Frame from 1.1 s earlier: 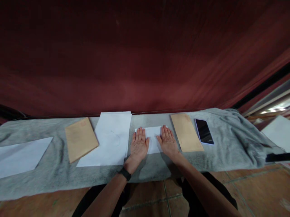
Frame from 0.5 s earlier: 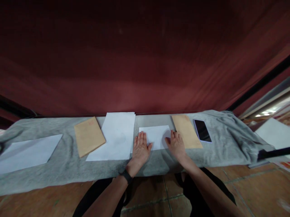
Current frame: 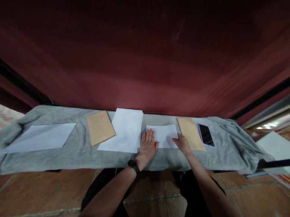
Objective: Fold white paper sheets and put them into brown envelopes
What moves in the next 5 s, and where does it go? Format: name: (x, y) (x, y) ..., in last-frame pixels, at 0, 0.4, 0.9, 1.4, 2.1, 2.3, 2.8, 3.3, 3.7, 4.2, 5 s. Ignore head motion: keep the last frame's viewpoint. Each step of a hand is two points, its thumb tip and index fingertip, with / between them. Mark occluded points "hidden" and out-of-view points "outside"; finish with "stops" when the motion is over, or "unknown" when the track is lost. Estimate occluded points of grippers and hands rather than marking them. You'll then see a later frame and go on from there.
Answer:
folded white paper sheet: (162, 136) (169, 119) (155, 142) (157, 148) (158, 150) (158, 151) (161, 145) (162, 144) (160, 140) (162, 138) (160, 137)
left hand: (157, 143)/(153, 132) (158, 142)/(164, 133) (171, 163)/(174, 152) (167, 155)/(168, 147) (155, 141)/(153, 135) (155, 139)/(153, 133) (159, 132)/(161, 130) (153, 169)/(158, 150) (151, 150)/(155, 148) (150, 144)/(150, 146) (149, 141)/(148, 134)
right hand: (173, 139)/(176, 140) (183, 125)/(183, 125) (173, 160)/(168, 156) (172, 163)/(165, 158) (171, 166)/(162, 161) (171, 166)/(162, 161) (171, 163)/(163, 157) (175, 160)/(166, 151) (173, 152)/(169, 145) (171, 144)/(170, 144) (170, 141)/(170, 135)

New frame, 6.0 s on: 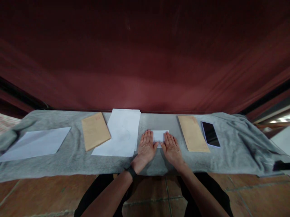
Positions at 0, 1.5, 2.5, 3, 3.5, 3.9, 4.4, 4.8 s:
folded white paper sheet: (159, 137) (160, 137) (158, 138) (158, 137) (158, 137) (159, 137) (160, 143) (160, 143)
left hand: (156, 143)/(152, 132) (161, 140)/(157, 131) (159, 150)/(164, 144) (161, 151)/(164, 144) (161, 152)/(165, 145) (155, 146)/(157, 141) (150, 135)/(152, 131) (149, 137)/(153, 132)
right hand: (162, 145)/(164, 134) (167, 146)/(168, 136) (170, 146)/(166, 138) (168, 149)/(163, 140) (167, 144)/(164, 135) (174, 143)/(166, 136) (169, 140)/(167, 143) (169, 141)/(169, 139)

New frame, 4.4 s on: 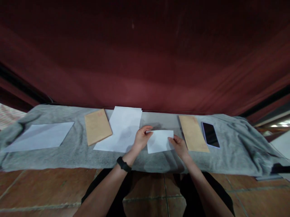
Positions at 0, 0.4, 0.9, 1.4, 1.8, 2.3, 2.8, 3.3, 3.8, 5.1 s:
folded white paper sheet: (160, 141) (160, 141) (161, 140) (160, 141) (159, 140) (159, 141) (158, 141) (169, 137) (162, 141) (157, 139)
left hand: (151, 132)/(153, 129) (150, 135)/(154, 130) (163, 147)/(160, 136) (155, 145)/(152, 135) (156, 147)/(154, 137) (148, 142)/(148, 133) (150, 137)/(151, 136) (155, 133)/(155, 134) (154, 139)/(153, 129) (165, 152)/(163, 141)
right hand: (169, 138)/(168, 141) (169, 140)/(170, 138) (171, 140)/(171, 136) (170, 140)/(169, 137) (161, 146)/(164, 136) (165, 146)/(169, 137) (166, 147)/(169, 137) (171, 143)/(166, 136) (173, 142)/(171, 140) (164, 145)/(164, 135)

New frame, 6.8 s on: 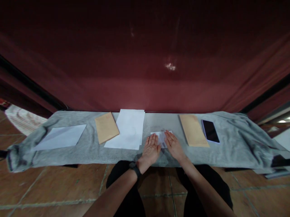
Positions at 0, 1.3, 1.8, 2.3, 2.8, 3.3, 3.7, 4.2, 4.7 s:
folded white paper sheet: (162, 139) (163, 139) (162, 138) (163, 138) (167, 139) (173, 139) stops
brown envelope: (106, 128) (106, 128) (106, 126) (109, 129) (151, 132) (152, 134) (153, 136) (153, 136) (156, 139)
left hand: (159, 145)/(157, 137) (133, 133)/(128, 126) (109, 133)/(96, 132) (114, 137)/(110, 137) (156, 141)/(151, 141) (165, 148)/(163, 151) (162, 148)/(163, 127) (164, 144)/(165, 127) (164, 149)/(168, 131)
right hand: (166, 140)/(164, 133) (169, 141)/(168, 132) (163, 144)/(162, 136) (164, 142)/(161, 136) (166, 136)/(162, 135) (165, 137)/(163, 136) (167, 138)/(164, 136) (173, 133)/(172, 130) (169, 138)/(166, 136)

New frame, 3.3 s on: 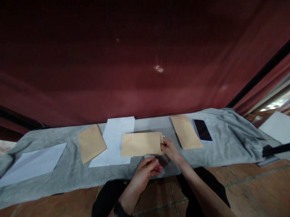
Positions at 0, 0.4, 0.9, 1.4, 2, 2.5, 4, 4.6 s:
folded white paper sheet: (159, 159) (159, 159) (159, 159) (159, 159) (159, 159) (159, 159) (165, 136) (167, 137)
brown envelope: (142, 144) (144, 146) (144, 146) (147, 148) (151, 147) (135, 144) (135, 145) (142, 145)
left hand: (158, 158)/(156, 162) (155, 157)/(154, 134) (157, 153)/(156, 133) (157, 159)/(159, 138) (145, 159)/(146, 138) (138, 152)/(139, 133) (140, 152)/(139, 132) (148, 154)/(148, 134)
right hand: (157, 145)/(155, 144) (159, 146)/(156, 143) (165, 139)/(164, 136) (161, 145)/(158, 144) (166, 141)/(162, 143) (167, 137)/(167, 139) (173, 137)/(179, 142) (167, 139)/(170, 145)

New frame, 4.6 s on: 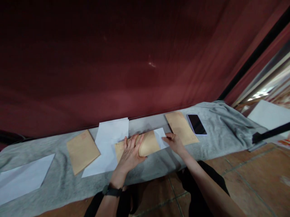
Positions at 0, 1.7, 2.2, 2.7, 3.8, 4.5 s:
brown envelope: (137, 147) (144, 137) (146, 134) (148, 137) (146, 135) (147, 137)
left hand: (145, 155)/(143, 135) (146, 145)/(142, 140) (147, 146)/(144, 138) unknown
right hand: (163, 138)/(167, 143) (157, 143)/(155, 143) unknown

